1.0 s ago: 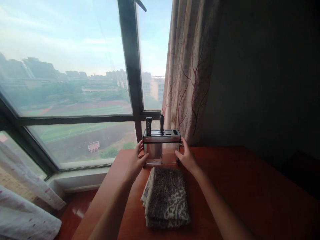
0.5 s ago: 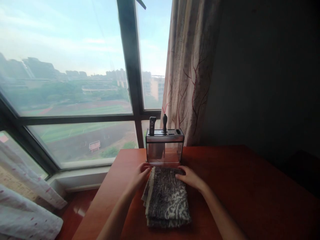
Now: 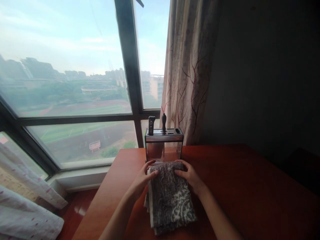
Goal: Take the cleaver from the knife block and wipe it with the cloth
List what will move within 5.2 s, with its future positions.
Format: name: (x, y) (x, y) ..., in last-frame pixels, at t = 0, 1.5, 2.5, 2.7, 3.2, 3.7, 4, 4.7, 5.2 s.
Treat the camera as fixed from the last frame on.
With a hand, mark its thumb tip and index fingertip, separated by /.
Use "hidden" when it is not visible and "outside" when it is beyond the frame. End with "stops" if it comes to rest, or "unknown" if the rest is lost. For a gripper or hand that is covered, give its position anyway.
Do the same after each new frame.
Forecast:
steel cleaver with black handle: (154, 140) (154, 140) (153, 138) (152, 133) (150, 118) (143, 121) (139, 123) (147, 160) (159, 166)
folded gray patterned cloth: (170, 195) (172, 182) (170, 181) (170, 181) (170, 181) (170, 181) (170, 181) (176, 180) (175, 183)
left hand: (158, 171)/(156, 162) (151, 122)/(146, 118) (160, 117)/(153, 121) (159, 115)/(152, 118) (148, 92)/(142, 97) unknown
right hand: (176, 172)/(175, 163) (178, 175)/(172, 175) (177, 174)/(171, 174) (177, 173)/(171, 174) (177, 173)/(172, 174) (177, 174)/(171, 174) (177, 173)/(171, 175) (184, 172)/(177, 170) (185, 170)/(175, 167)

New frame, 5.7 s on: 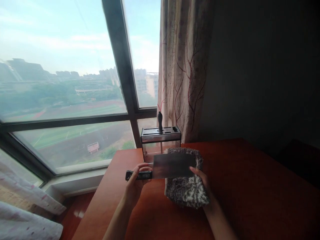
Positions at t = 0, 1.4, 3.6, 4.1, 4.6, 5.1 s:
steel cleaver with black handle: (166, 167) (177, 170) (178, 170) (178, 169) (174, 169) (171, 166)
left hand: (140, 169)/(146, 166) (152, 171)/(157, 170) (149, 170)/(152, 171) (149, 170)/(152, 171) (146, 168)/(148, 169) (145, 169)/(147, 170)

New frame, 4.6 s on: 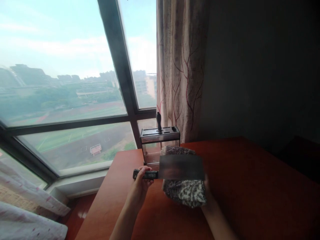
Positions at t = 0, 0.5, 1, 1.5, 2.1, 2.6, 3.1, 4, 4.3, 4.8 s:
steel cleaver with black handle: (174, 169) (171, 165) (171, 167) (168, 166) (171, 169) (171, 170) (166, 161) (170, 166) (168, 163) (167, 161)
folded gray patterned cloth: (183, 183) (190, 177) (190, 178) (210, 161) (183, 163) (176, 166) (201, 163) (176, 168) (194, 159) (173, 168)
left hand: (146, 168)/(148, 169) (145, 169)/(147, 170) (150, 173)/(155, 172) (147, 170)/(151, 169) (152, 172)/(157, 169) (154, 173)/(161, 170) (146, 170)/(153, 165) (155, 175)/(160, 170) (151, 174)/(157, 168) (152, 173)/(157, 166)
right hand: (198, 167)/(189, 166) (197, 164)/(192, 160) (196, 164)/(188, 160) (212, 162)/(210, 157) (176, 178)/(176, 161) (171, 185)/(168, 165) (201, 165)/(200, 163) (169, 190)/(167, 170) (184, 172)/(190, 157) (168, 190)/(166, 170)

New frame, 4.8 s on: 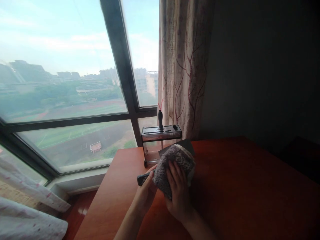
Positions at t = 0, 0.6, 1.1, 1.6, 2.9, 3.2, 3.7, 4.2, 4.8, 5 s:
steel cleaver with black handle: (167, 160) (169, 160) (170, 162) (171, 163) (175, 170) (176, 171) (174, 167) (164, 156) (169, 162) (167, 162)
folded gray patterned cloth: (174, 167) (198, 158) (177, 166) (191, 163) (179, 168) (185, 167) (198, 167) (197, 176) (198, 175) (198, 173)
left hand: (152, 171)/(158, 165) (149, 171)/(157, 165) (155, 172)/(160, 166) (159, 177)/(163, 168) (162, 179)/(167, 172) (163, 180)/(167, 173) (157, 177)/(162, 170) (143, 168)/(148, 162) (145, 170)/(150, 168) (145, 170)/(150, 167)
right hand: (168, 188)/(167, 169) (188, 169)/(195, 155) (172, 186)/(170, 167) (183, 174)/(186, 158) (172, 189)/(169, 168) (179, 178)/(179, 160) (197, 165)/(202, 154) (202, 163)/(197, 163) (203, 162)/(197, 161) (202, 162)/(199, 161)

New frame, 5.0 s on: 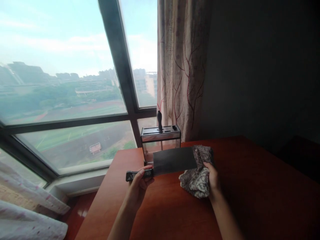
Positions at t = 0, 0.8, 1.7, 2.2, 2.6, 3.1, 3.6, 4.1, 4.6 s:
steel cleaver with black handle: (167, 163) (168, 163) (183, 170) (187, 176) (180, 166) (171, 158) (168, 155) (175, 157) (179, 159)
folded gray patterned cloth: (198, 173) (194, 173) hidden hidden hidden (185, 178) (186, 172) (198, 169) (199, 172)
left hand: (145, 170)/(150, 168) (148, 171)/(152, 168) (158, 176)/(163, 173) (159, 177)/(164, 175) (153, 173)/(156, 171) (150, 171)/(152, 167) (149, 171)/(150, 166) (155, 176)/(154, 169) (161, 180)/(160, 171)

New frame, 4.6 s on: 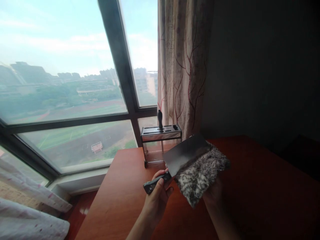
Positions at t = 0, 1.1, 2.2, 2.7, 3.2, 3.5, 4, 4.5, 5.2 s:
steel cleaver with black handle: (181, 159) (183, 160) (187, 161) (185, 160) (183, 158) (186, 158) (186, 160) (182, 156) (184, 158)
folded gray patterned cloth: (200, 172) (198, 167) (205, 165) (187, 170) (184, 170) (198, 164) (188, 170) (181, 170) (201, 164)
left hand: (162, 180)/(161, 171) (168, 180)/(168, 173) (167, 179)/(166, 173) (168, 181)/(168, 173) (166, 178)/(167, 170) (166, 178)/(167, 172) (173, 183)/(171, 174) (168, 177)/(168, 170) (167, 178)/(168, 173)
right hand: (212, 169)/(206, 164) (213, 165)/(206, 159) (213, 162)/(210, 155) (192, 171)/(190, 165) (184, 172)/(186, 163) (200, 166)/(199, 159) (189, 173)/(188, 169) (178, 174)/(178, 165) (203, 167)/(201, 160)

